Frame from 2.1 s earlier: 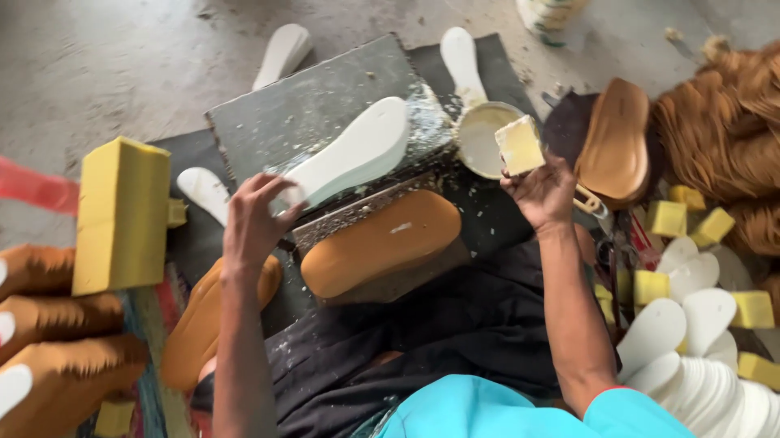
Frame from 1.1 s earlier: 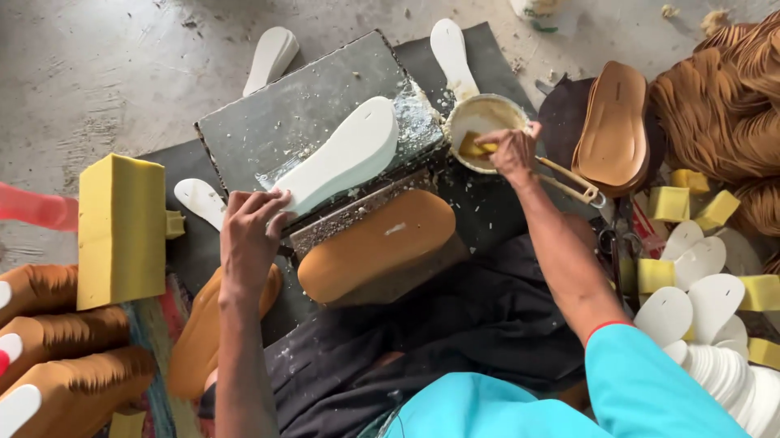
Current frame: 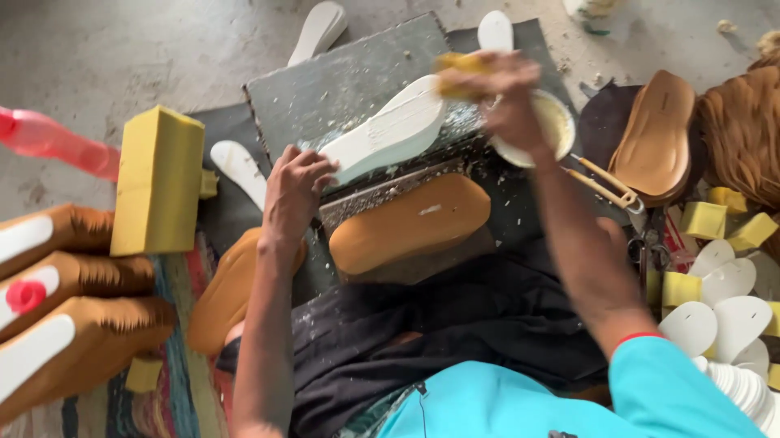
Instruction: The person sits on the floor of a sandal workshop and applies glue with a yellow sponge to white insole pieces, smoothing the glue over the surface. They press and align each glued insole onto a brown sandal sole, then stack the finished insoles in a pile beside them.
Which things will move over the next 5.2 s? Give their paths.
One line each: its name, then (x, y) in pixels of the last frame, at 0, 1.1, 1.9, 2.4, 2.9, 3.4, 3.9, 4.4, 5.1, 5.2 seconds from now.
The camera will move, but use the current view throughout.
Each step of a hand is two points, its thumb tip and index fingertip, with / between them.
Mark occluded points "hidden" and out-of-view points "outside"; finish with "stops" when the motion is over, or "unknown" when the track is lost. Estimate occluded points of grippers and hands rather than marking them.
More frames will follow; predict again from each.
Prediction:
yellow glue sponge: (461, 75) (450, 49) (435, 79) (386, 125) (410, 130) (449, 183) (404, 95) (432, 128) stops
white insole: (385, 128) (385, 128) (385, 128) (385, 128) (385, 128) (385, 128) (317, 166) (396, 264) (414, 235) (414, 234)
left hand: (329, 176)/(339, 165) (343, 178)/(349, 163) (350, 190)/(349, 177) unknown
right hand: (460, 104)/(436, 93) (449, 76)/(430, 57) (440, 105)/(435, 75) (383, 154)/(380, 121) (402, 152)/(411, 123) (446, 197)/(459, 165) (409, 125)/(411, 82) (466, 259)/(463, 240) (465, 220)/(479, 203) (466, 216)/(476, 208)

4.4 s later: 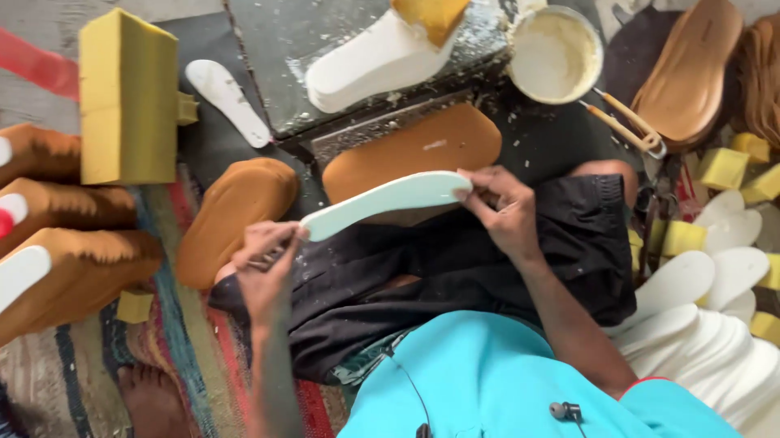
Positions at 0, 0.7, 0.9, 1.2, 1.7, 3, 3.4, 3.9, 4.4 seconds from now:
yellow glue sponge: (429, 15) (429, 15) (429, 15) (429, 15) (429, 15) (429, 15) (429, 15) (472, 8) (508, 3)
white insole: (385, 197) (406, 163) (404, 161) (405, 162) (406, 153) hidden hidden hidden hidden
brown sandal sole: hidden hidden hidden hidden hidden (430, 158) (424, 155) (411, 144) (415, 144)
left hand: (308, 234)/(300, 225) (341, 188)/(315, 172) (343, 187)/(320, 171) (348, 187)/(326, 172) (352, 187)/(340, 153) (343, 202)/(336, 180) (341, 196)/(332, 182) (334, 173)/(302, 149) (322, 114)/(298, 86)
right hand: (462, 194)/(461, 172) (463, 149)/(481, 129) (465, 144)/(478, 135) (473, 183)/(439, 153) (459, 186)/(416, 150) (484, 146)/(485, 134) (473, 149)/(480, 139) (475, 119)/(504, 105) (508, 37)/outside

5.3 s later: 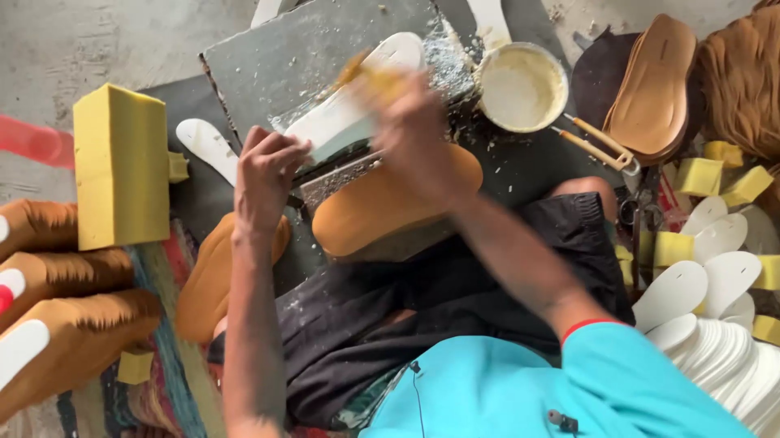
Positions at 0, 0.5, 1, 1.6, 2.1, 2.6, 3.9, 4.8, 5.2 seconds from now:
yellow glue sponge: (372, 79) (400, 51) (384, 67) (365, 86) (379, 71) (467, 16) (455, 72) (387, 96) (387, 96)
white insole: (345, 107) (345, 107) (345, 107) (345, 107) (345, 107) (345, 107) (345, 107) (300, 233) (385, 244)
left hand: (306, 160)/(312, 142) (305, 182)/(320, 160) (455, 25)/outside (309, 157)/(308, 139) (311, 157)/(310, 148) (305, 164)/(306, 144) (309, 157)/(305, 148) (259, 287)/(260, 277) (313, 281)/(298, 266)
right hand: (390, 103)/(367, 83) (401, 69)/(389, 54) (355, 163)/(352, 149) (374, 104)/(376, 81) (416, 68)/(402, 50) (497, 19)/(482, 12) (487, 75)/(469, 70) (379, 165)/(373, 140) (446, 224)/(450, 213)

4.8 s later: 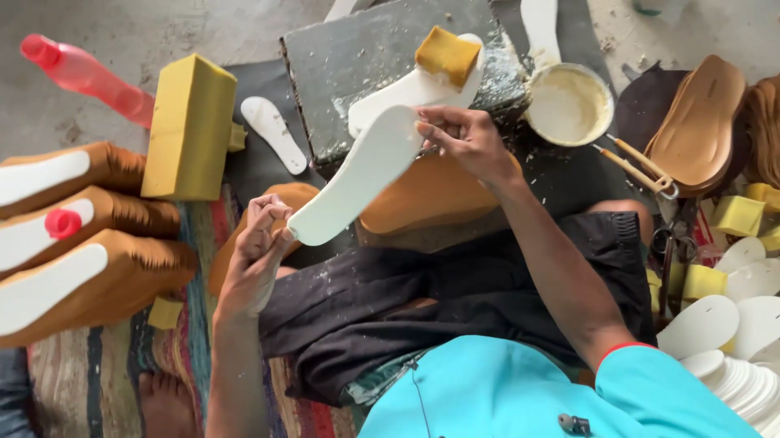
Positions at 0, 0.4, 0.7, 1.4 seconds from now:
white insole: (357, 175) (421, 206) (441, 184) (437, 188)
left hand: (295, 232)/(296, 223) (341, 238)/(328, 221) (364, 199)/(349, 188) (372, 203)/(357, 196)
right hand: (424, 130)/(420, 105) (478, 200)/(483, 190) (504, 173)/(514, 158) (481, 204)/(464, 185)

